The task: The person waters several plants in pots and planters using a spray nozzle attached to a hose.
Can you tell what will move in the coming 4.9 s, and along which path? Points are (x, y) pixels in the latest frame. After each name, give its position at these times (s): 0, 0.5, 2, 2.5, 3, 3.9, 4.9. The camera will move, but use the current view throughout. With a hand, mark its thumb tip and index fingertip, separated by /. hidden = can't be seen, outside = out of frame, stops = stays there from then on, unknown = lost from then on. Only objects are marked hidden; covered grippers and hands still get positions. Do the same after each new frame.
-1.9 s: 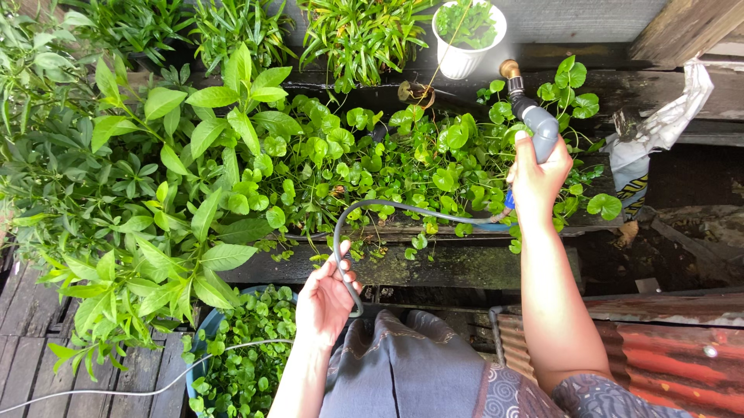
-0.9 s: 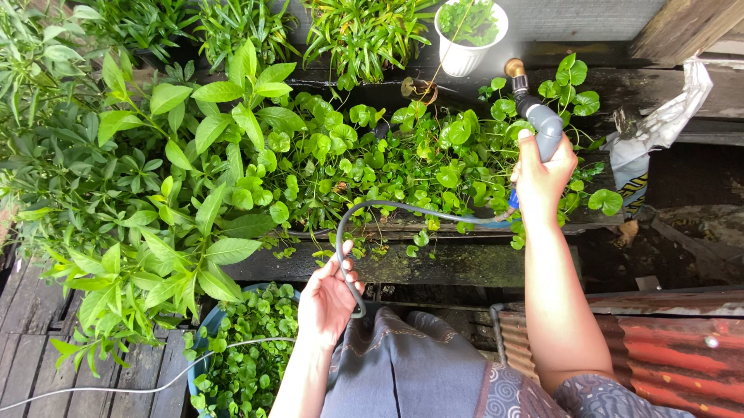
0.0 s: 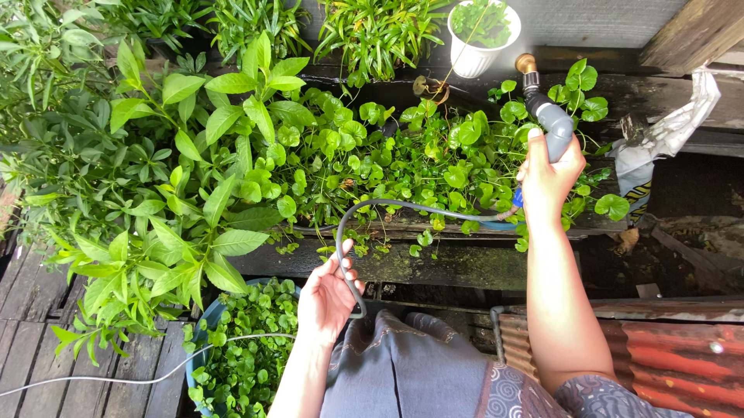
gray spray nozzle with brass tip: (550, 114) (552, 119) (543, 118) (530, 115) (452, 102) (339, 86) (324, 95)
thin gray hose: (339, 236) (338, 238) (331, 242) (327, 242) (307, 248) (250, 278) (231, 308)
left hand: (327, 261)/(348, 242) (326, 262)/(347, 244) (322, 264)/(342, 245) (317, 263)/(336, 244) (300, 270)/(318, 248) (266, 310)/(268, 277) (244, 330)/(250, 311)
right hand: (535, 129)/(538, 129) (536, 134)/(543, 133) (529, 134)/(534, 133) (515, 131)/(520, 129) (443, 125)/(451, 122) (334, 111)/(347, 108) (320, 117)/(329, 107)

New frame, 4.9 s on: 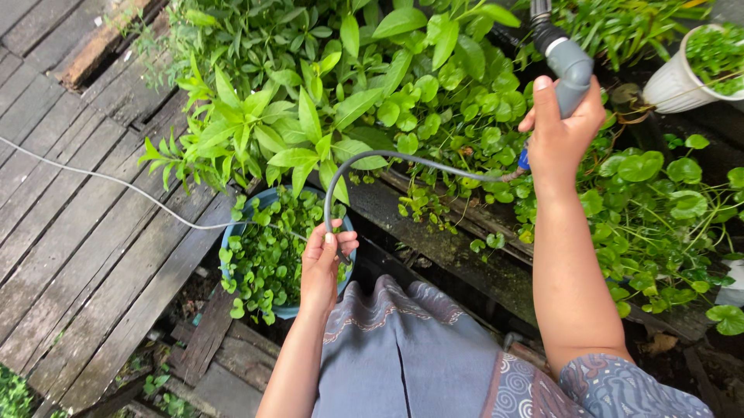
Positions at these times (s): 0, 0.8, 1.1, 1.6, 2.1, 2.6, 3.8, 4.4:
gray spray nozzle with brass tip: (563, 56) (561, 43) (543, 20) outside (542, 25) (540, 43) (531, 60) (537, 59)
thin gray hose: (328, 209) (317, 198) (318, 186) (336, 169) (328, 160) (330, 163) (336, 174) (337, 173)
left hand: (331, 235)/(340, 221) (312, 219)/(325, 203) (317, 212)/(331, 197) (339, 202)/(351, 187) (338, 192)/(344, 169) (340, 200)/(346, 182) stops
right hand: (542, 77)/(553, 71) (540, 61)/(552, 54) (524, 41)/(532, 45) (531, 21)/(537, 26) (517, 48)/(524, 54) (517, 63)/(523, 69) (509, 82)/(515, 86) (514, 81)/(522, 81)

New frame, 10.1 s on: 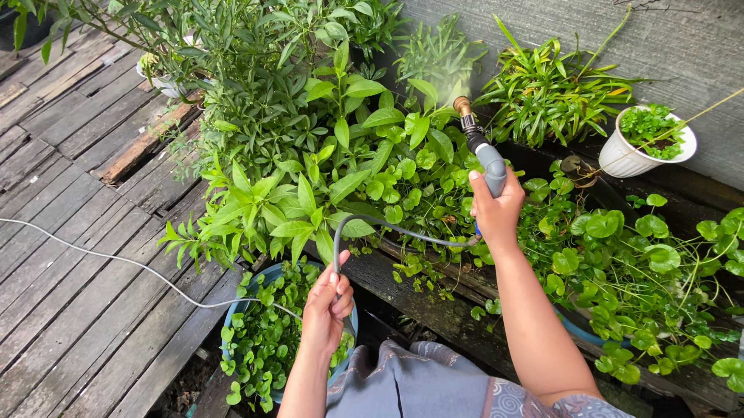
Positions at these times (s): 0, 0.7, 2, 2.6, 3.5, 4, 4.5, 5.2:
gray spray nozzle with brass tip: (487, 154) (495, 153) (501, 151) (502, 152) stops
right hand: (473, 174)/(480, 174) (480, 171)/(487, 177) (485, 170)/(491, 173) (486, 171)/(492, 175) stops

